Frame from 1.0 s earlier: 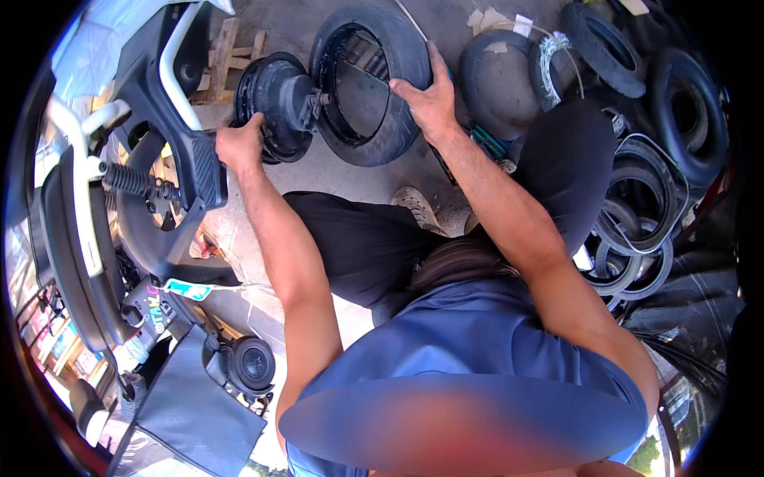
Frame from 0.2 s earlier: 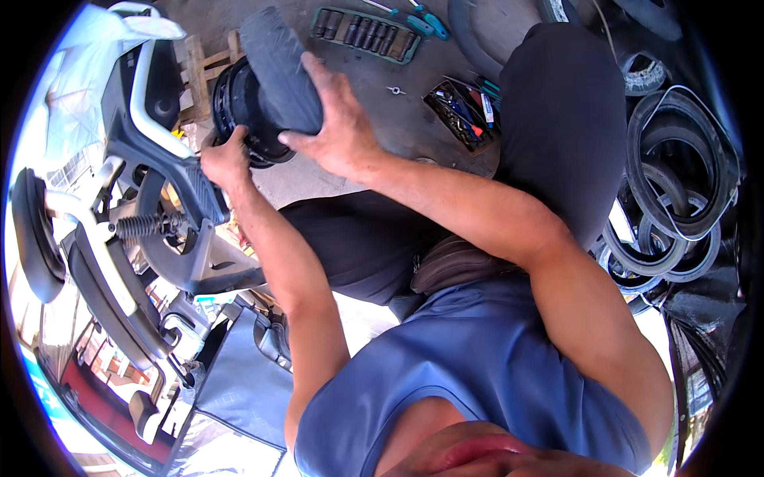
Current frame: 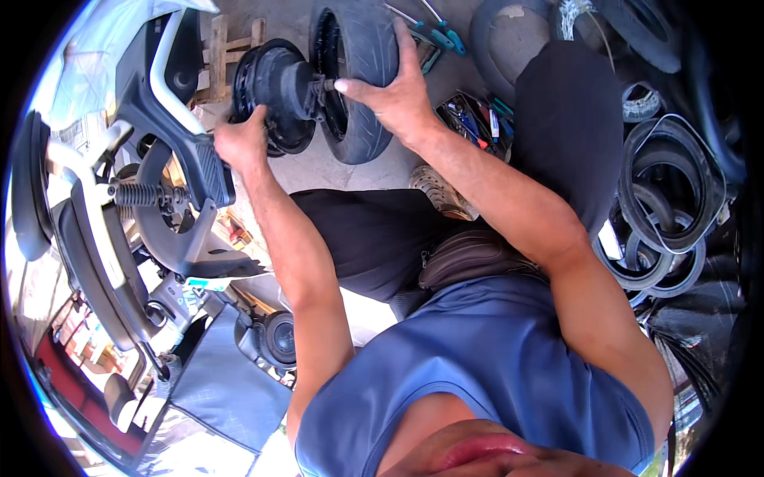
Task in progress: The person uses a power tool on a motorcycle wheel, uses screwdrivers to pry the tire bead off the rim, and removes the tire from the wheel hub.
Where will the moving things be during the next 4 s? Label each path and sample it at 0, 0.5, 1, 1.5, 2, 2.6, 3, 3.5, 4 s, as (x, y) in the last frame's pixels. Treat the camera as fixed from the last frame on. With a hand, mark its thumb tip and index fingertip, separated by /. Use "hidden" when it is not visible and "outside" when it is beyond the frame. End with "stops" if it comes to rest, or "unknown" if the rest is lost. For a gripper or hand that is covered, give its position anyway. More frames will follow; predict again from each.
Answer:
black rubber tire: (355, 81) (299, 86) (329, 69) outside hidden hidden hidden hidden (739, 247)
black wheel hub with rim: (277, 98) (259, 99) (281, 106) (289, 90) (277, 91) (271, 100) (273, 98) (271, 99) (266, 102)
left hand: (262, 106)/(233, 109) (249, 98)/(225, 109) (258, 105)/(232, 115) (265, 94)/(239, 101) (257, 99)/(236, 101) (249, 110)/(226, 109) (247, 106)/(223, 108) (246, 101)/(220, 111) (242, 97)/(215, 108)
right hand: (339, 90)/(386, 29) (314, 152)/(324, 79) (312, 70)/(324, 6) unknown

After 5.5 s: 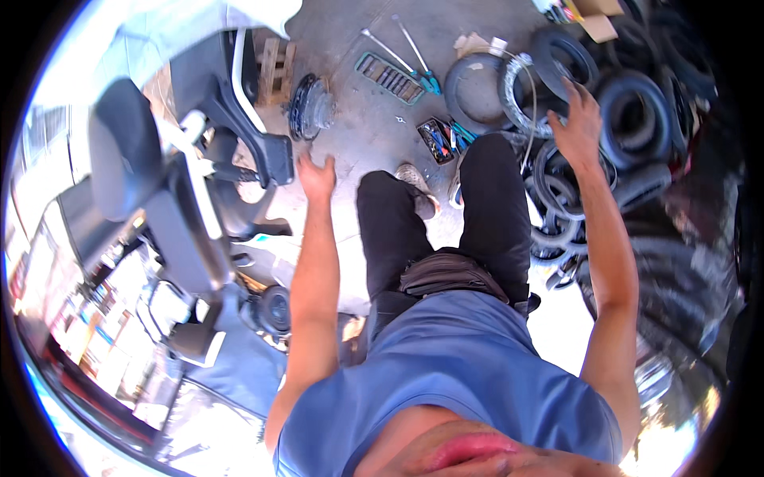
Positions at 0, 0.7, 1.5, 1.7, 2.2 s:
left hand: (330, 159)/(306, 147) outside unknown
right hand: (556, 112)/(567, 78) (559, 161)/(572, 158) unknown

